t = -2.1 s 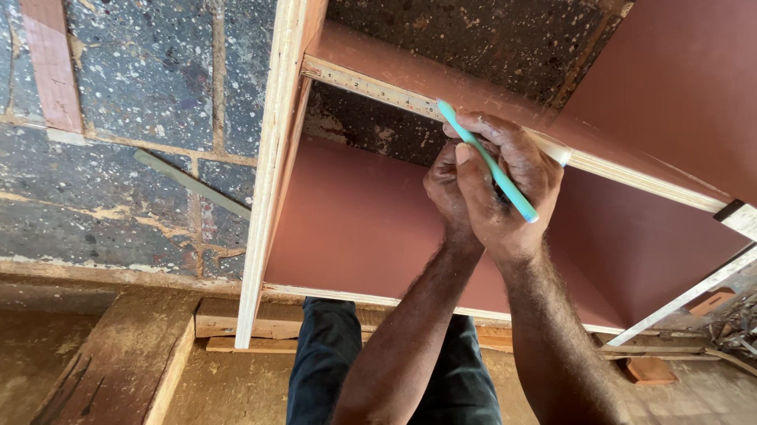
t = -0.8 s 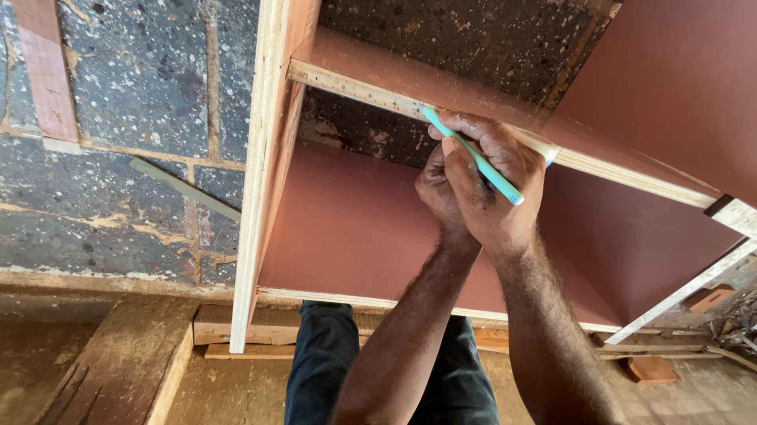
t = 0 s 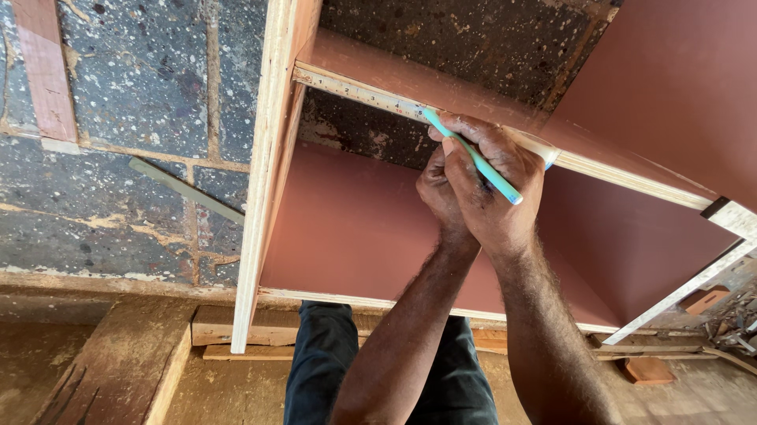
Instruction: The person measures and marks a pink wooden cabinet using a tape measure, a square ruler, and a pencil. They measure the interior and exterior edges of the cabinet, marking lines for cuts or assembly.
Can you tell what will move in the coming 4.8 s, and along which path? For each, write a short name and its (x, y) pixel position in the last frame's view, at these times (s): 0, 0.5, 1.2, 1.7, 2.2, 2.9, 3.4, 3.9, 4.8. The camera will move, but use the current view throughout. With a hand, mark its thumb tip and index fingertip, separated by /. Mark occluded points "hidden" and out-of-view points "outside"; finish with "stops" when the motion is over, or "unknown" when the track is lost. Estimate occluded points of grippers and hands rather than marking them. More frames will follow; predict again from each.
left hand: (468, 149)/(475, 150) (469, 148)/(475, 147) (469, 147)/(475, 147) (471, 147)/(475, 152) (472, 146)/(475, 148) (469, 147)/(472, 160) (469, 149)/(469, 165) (467, 147)/(465, 168) (466, 149)/(465, 171)

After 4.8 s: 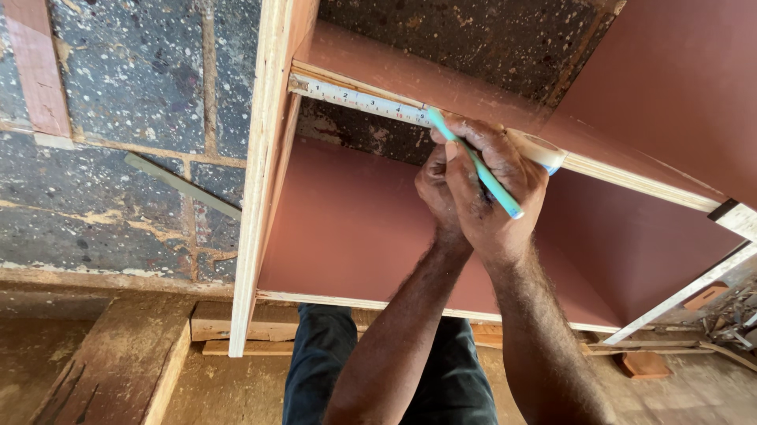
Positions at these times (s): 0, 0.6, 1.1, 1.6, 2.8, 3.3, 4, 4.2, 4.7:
turquoise pencil: (474, 163) (491, 181) (694, 307) (698, 299) (701, 278) (692, 274) outside outside hidden
blue and white tape measure: (549, 157) (543, 159) (495, 229) (490, 293) hidden hidden outside outside hidden
metal try square: (724, 267) (724, 267) (724, 267) (738, 252) (736, 239) (713, 234) outside outside hidden
left hand: (469, 150)/(468, 172) (469, 156)/(472, 155) (474, 204)/(467, 196) (492, 259)/(486, 258) (499, 269)/(482, 271) (493, 261)/(474, 261) outside outside outside
right hand: (461, 151)/(455, 126) (472, 163)/(474, 132) (681, 284)/(699, 276) (681, 276)/(685, 284) (676, 270)/(700, 263) (677, 263)/(690, 258) outside outside unknown

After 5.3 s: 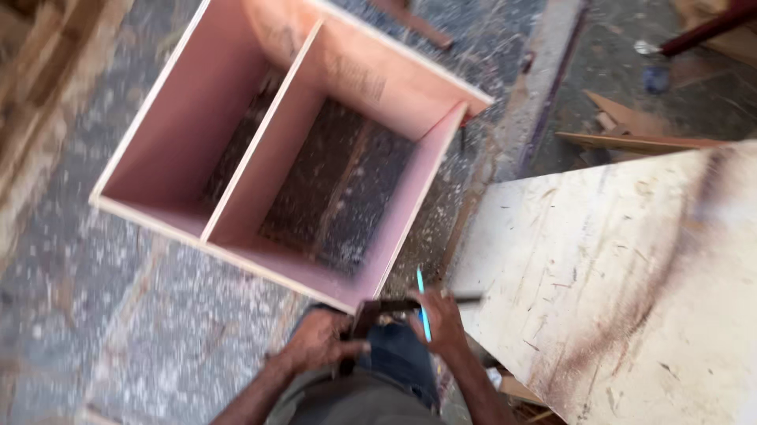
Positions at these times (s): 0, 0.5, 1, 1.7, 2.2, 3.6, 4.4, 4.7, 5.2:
turquoise pencil: (423, 305) (397, 171) (384, 166) (326, 95) (311, 79) (310, 81) (325, 75) stops
metal try square: (384, 307) (321, 163) (300, 76) (294, 72) (292, 71) (293, 70) (290, 71) stops
left hand: (369, 352)/(360, 337) (320, 187)/(302, 197) (291, 96)/(272, 90) (290, 86)/(278, 90) (291, 86)/(277, 86) (294, 86)/(281, 89) (294, 85)/(282, 88) (293, 85)/(280, 89) (290, 88)/(274, 89)
right hand: (411, 317)/(412, 292) (383, 180)/(384, 158) (375, 170)/(376, 161) (312, 98)/(322, 85) (294, 80)/(307, 65) (296, 81)/(307, 66) (323, 70)/(316, 68) stops

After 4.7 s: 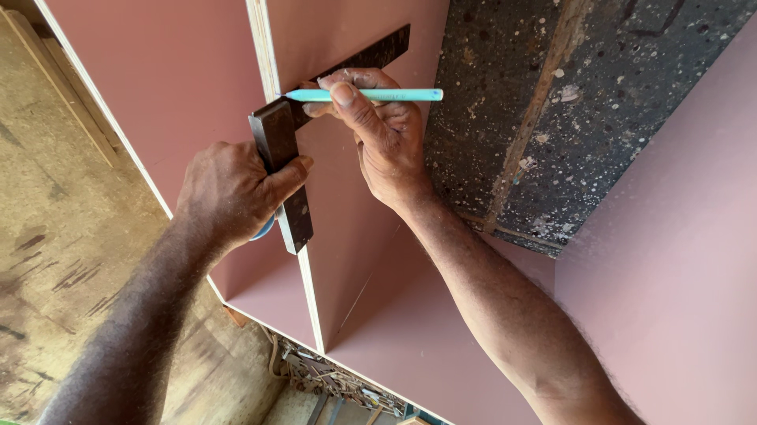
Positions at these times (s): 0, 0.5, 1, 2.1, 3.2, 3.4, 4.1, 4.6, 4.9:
turquoise pencil: (364, 96) (369, 87) (402, 78) (382, 85) (406, 65) (372, 90) (387, 83) (367, 91) (366, 96)
right hand: (348, 97)/(332, 93) (348, 89)/(332, 91) (375, 69)/(362, 63) (355, 85)/(344, 82) (370, 58)/(360, 56) (352, 90)/(340, 88) (371, 82)/(349, 74) (351, 88)/(336, 88) (346, 93)/(331, 93)

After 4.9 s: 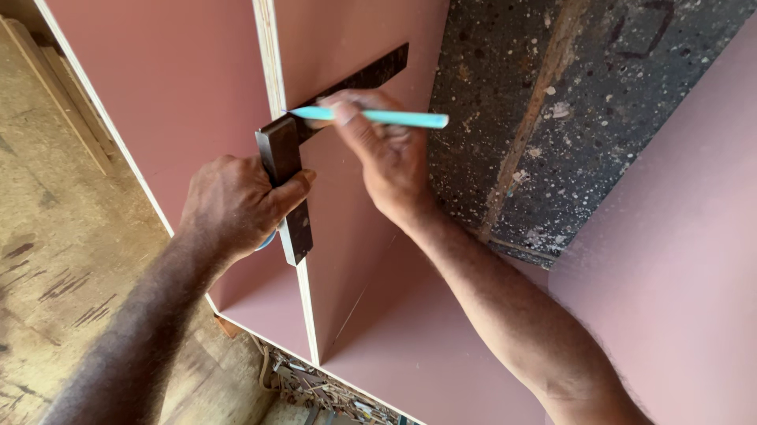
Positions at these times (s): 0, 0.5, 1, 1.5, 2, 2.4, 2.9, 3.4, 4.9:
turquoise pencil: (370, 116) (385, 106) (405, 97) (454, 166) (515, 272) outside (740, 318) (726, 328) outside
blue and white tape measure: (266, 242) (267, 239) (264, 243) (267, 239) (275, 228) hidden hidden hidden outside
metal try square: (286, 132) (287, 131) (285, 134) (295, 125) (305, 116) (409, 229) (528, 332) (491, 351) (689, 369)
left hand: (305, 181)/(280, 205) (307, 179)/(282, 196) (305, 178)/(290, 197) (307, 176)/(278, 206) (314, 172)/(289, 189) (407, 254)/(381, 253) (543, 346)/(527, 341) (519, 361)/(522, 354) (592, 421)/(586, 405)
right hand: (351, 113)/(336, 111) (361, 105)/(346, 100) (371, 81)/(360, 76) (431, 154)/(423, 151) (486, 270)/(482, 258) (712, 306)/(699, 277) (714, 306)/(700, 276) (687, 312)/(678, 288) outside

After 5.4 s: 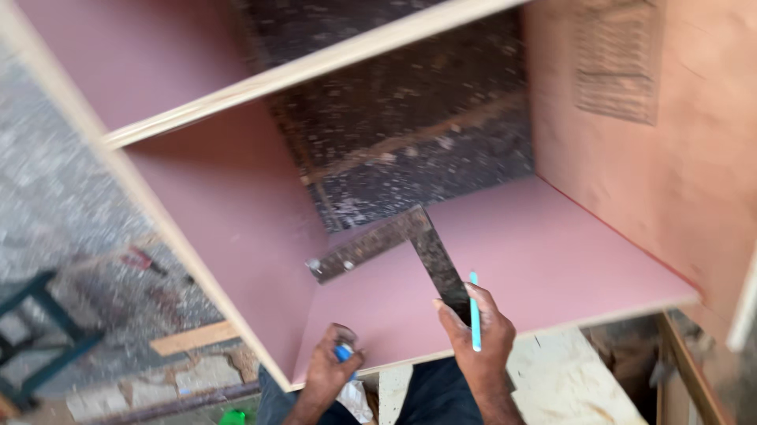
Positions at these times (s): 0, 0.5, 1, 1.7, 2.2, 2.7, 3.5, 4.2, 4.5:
turquoise pencil: (474, 311) (262, 251) (240, 255) (358, 278) (522, 235) outside outside outside outside
blue and white tape measure: (345, 357) (296, 386) (252, 390) (327, 292) (454, 240) (334, 100) (356, 30) (363, 33) (366, 29)
metal try square: (421, 233) (184, 148) (200, 158) (196, 174) (196, 174) (196, 174) hidden hidden hidden
left hand: (365, 352)/(355, 339) (309, 369)/(305, 371) (262, 368)/(261, 370) (342, 268)/(326, 234) (474, 280)/(478, 219) (368, 88)/(356, 88) (382, 28)/(378, 30) (382, 37)/(384, 38) (384, 38)/(388, 34)
right hand: (440, 303)/(461, 285) (215, 244)/(241, 220) (208, 242)/(228, 237) (328, 293)/(332, 263) (486, 252)/(492, 231) outside outside outside outside

